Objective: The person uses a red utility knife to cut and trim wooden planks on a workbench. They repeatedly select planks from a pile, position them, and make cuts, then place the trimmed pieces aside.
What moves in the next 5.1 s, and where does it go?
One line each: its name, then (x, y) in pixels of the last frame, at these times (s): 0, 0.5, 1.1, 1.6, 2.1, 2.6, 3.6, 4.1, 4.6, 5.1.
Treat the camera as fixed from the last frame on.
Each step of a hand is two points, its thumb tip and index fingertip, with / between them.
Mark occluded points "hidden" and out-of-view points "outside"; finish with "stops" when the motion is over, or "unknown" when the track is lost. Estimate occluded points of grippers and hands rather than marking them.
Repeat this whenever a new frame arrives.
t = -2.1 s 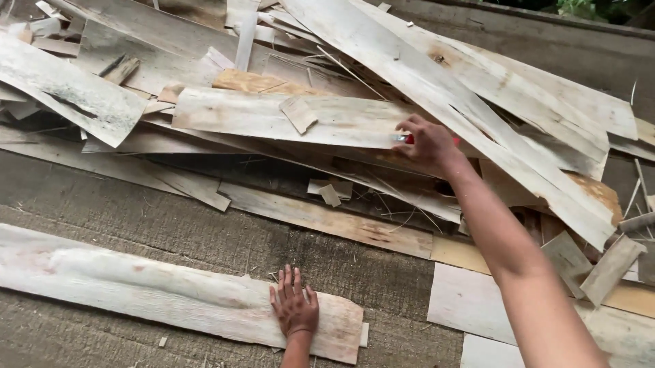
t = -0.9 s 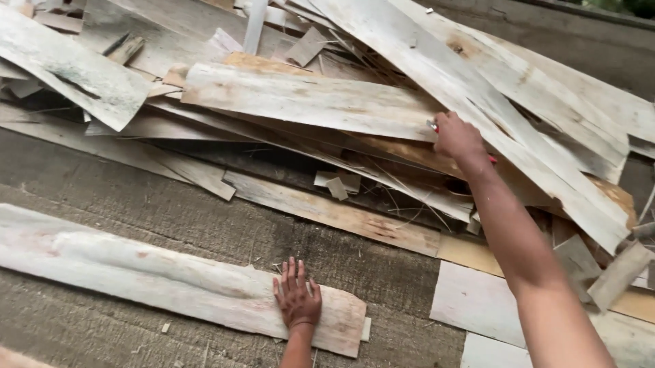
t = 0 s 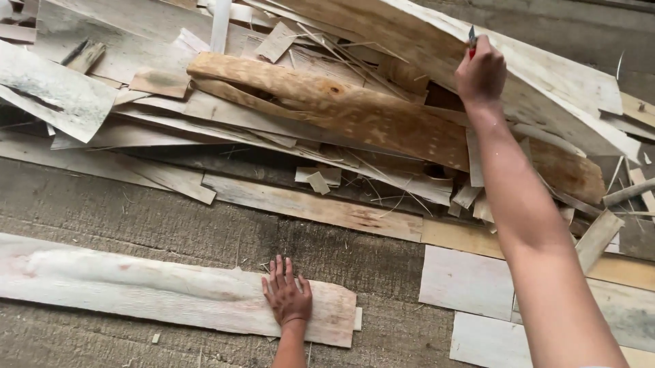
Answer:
red utility knife: (472, 49) (489, 42) (443, 294) outside outside outside outside outside outside outside
long pale veneer plank with split end: (430, 51) (441, 51) (380, 237) (274, 328) (186, 261) (242, 300) (276, 367) outside outside outside
long whitish veneer plank with pink end: (164, 288) (164, 288) (164, 288) (164, 288) (164, 288) (164, 288) (143, 283) (171, 263) (186, 190) (186, 190)
left hand: (302, 278)/(287, 258) (304, 278)/(288, 257) (311, 291)/(288, 265) (238, 319)/(238, 306) (120, 259)/(97, 237) (188, 300)/(194, 283) (273, 337)/(295, 289) (271, 320)/(287, 268) outside outside
right hand: (474, 47)/(470, 45) (486, 42)/(481, 34) (425, 269)/(418, 262) outside outside outside outside outside outside outside

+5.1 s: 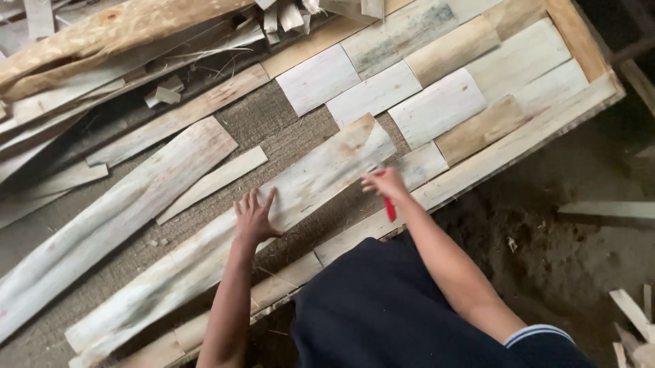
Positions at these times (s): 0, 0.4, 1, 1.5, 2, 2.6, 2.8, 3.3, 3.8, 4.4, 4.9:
red utility knife: (388, 202) (422, 156) (419, 135) (420, 134) (419, 133) (419, 134) (420, 134) (420, 133) (419, 135) (426, 147) (377, 163)
long pale veneer plank with split end: (237, 233) (247, 226) (250, 219) (250, 218) (248, 215) (247, 217) (246, 217) stops
left hand: (287, 238)/(274, 187) (297, 231)/(286, 184) (303, 222)/(294, 176) (303, 219)/(294, 173) stops
right hand: (363, 174)/(367, 178) (400, 143)/(403, 139) (406, 138)/(406, 136) (407, 138)/(406, 136) (406, 137)/(406, 136) (407, 138)/(407, 136) (407, 139)/(407, 136) (408, 139)/(407, 136) (406, 140)/(406, 138) (410, 140)/(407, 137) (369, 167)/(369, 165)

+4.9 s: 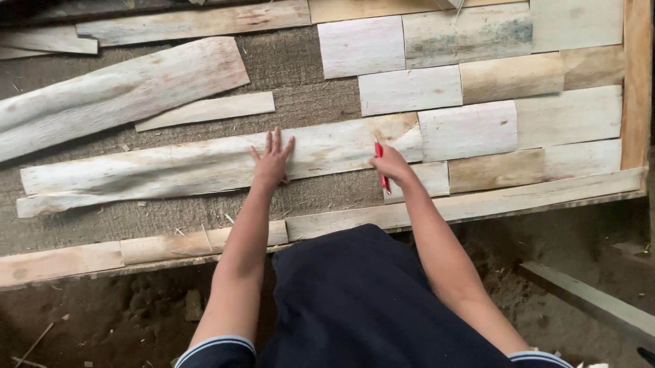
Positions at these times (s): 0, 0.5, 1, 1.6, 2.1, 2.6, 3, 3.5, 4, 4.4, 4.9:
red utility knife: (382, 164) (322, 142) (311, 140) (309, 142) (311, 155) (311, 189) (319, 191) (339, 187) (341, 183) (325, 161) (324, 170)
long pale veneer plank with split end: (225, 164) (227, 162) (223, 162) (221, 161) (217, 164) (215, 164) (208, 165) (221, 162) stops
narrow wooden guide strip: (207, 109) (207, 109) (207, 109) (207, 109) (207, 109) (207, 109) (207, 109) (204, 108) (211, 87) (260, 96) (298, 135)
left hand: (284, 184)/(293, 139) (283, 183)/(293, 139) (283, 184)/(292, 138) (282, 184)/(292, 139) (282, 183)/(291, 139) (282, 180)/(291, 138) (289, 169)/(281, 130) (231, 113)/(234, 94) (234, 80)/(242, 67) (248, 62)/(246, 67) (295, 122)/(286, 109)
right hand: (372, 164)/(373, 162) (314, 145)/(325, 148) (300, 146)/(311, 149) (300, 145)/(310, 149) (304, 158)/(314, 160) (304, 192)/(313, 194) (312, 196)/(318, 205) (327, 186)/(332, 194) (328, 180)/(334, 185) (300, 166)/(312, 160) (304, 181)/(315, 174)

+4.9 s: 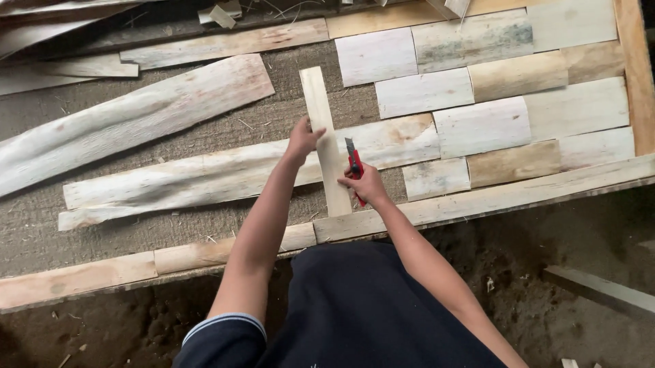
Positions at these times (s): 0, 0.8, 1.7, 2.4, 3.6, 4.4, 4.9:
red utility knife: (355, 170) (352, 174) (356, 178) (356, 178) (355, 177) (361, 170) (343, 144)
narrow wooden guide strip: (325, 141) (311, 128) (322, 143) stops
left hand: (324, 128)/(314, 118) (320, 124)/(312, 118) (335, 175)/(323, 140) (335, 178)/(326, 144) (334, 178)/(328, 145) (325, 170)/(326, 145) (332, 177)/(327, 145)
right hand: (337, 181)/(347, 174) (333, 178)/(339, 177) (342, 186)/(347, 182) (343, 188)/(347, 184) (343, 187)/(348, 184) (355, 175)/(360, 181) (338, 149)/(347, 151)

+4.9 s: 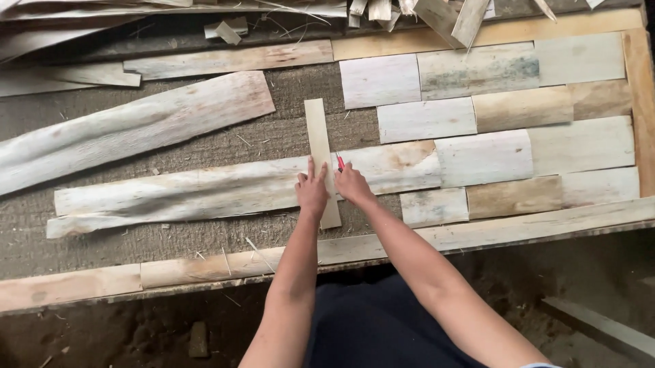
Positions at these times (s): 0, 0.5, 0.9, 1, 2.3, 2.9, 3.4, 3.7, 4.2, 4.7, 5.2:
red utility knife: (341, 166) (334, 165) (331, 165) (332, 165) (341, 168) (334, 164) (336, 197) (341, 219) (342, 180) (334, 164) (334, 175)
left hand: (327, 198)/(325, 165) (323, 189)/(326, 165) (321, 184)/(326, 165) (321, 184)/(325, 165) (322, 188)/(327, 165) (323, 184)/(327, 165) (320, 186)/(326, 164) (325, 192)/(325, 163) (321, 185)/(327, 166) stops
right hand: (335, 171)/(345, 173) (328, 173)/(337, 173) (323, 172)/(333, 175) (322, 173)/(332, 176) (336, 175)/(343, 178) (326, 173)/(334, 177) (333, 205)/(341, 207) (337, 227)/(345, 226) (338, 186)/(345, 187) (328, 173)/(337, 174) (330, 184)/(339, 184)

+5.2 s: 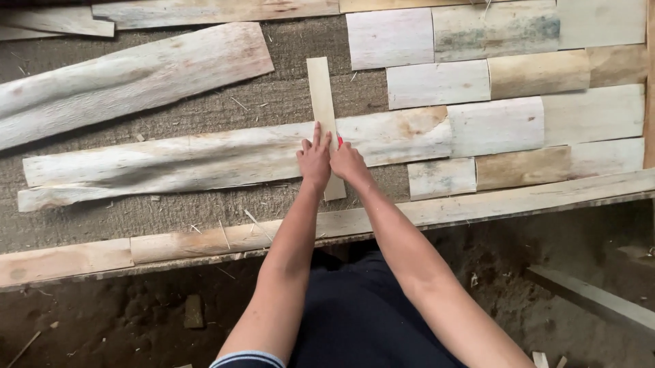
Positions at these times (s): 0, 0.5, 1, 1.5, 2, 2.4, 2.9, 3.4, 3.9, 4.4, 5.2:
red utility knife: (340, 143) (345, 181) (369, 202) (341, 205) (328, 192) (327, 194) (336, 199) stops
long pale veneer plank with split end: (237, 156) (237, 156) (237, 156) (237, 156) (248, 156) (242, 160) (254, 164) (213, 188) (229, 187) (160, 195) (101, 191)
narrow wooden guide strip: (325, 128) (325, 126) (328, 128) (327, 94) (296, 64) stops
short veneer piece with brown stain: hidden hidden hidden hidden hidden hidden hidden (371, 164) (440, 159) (436, 178) (359, 165)
left hand: (324, 154)/(329, 134) (330, 165)/(328, 131) (344, 160)/(330, 135) (322, 141)/(312, 108) (323, 143)/(310, 120) (311, 132)/(307, 129) (314, 123)/(300, 125) (319, 135)/(293, 148) (326, 130)/(305, 136) (319, 127)/(299, 137) (312, 159)/(307, 144)
right hand: (335, 154)/(343, 154) (342, 191)/(349, 189) (359, 203)/(365, 209) (347, 213)/(345, 199) (337, 202)/(332, 186) (334, 204)/(331, 189) (357, 130)/(362, 119) (348, 117)/(349, 136) (362, 131)/(378, 130) (377, 130)/(388, 133) (321, 137)/(318, 126)

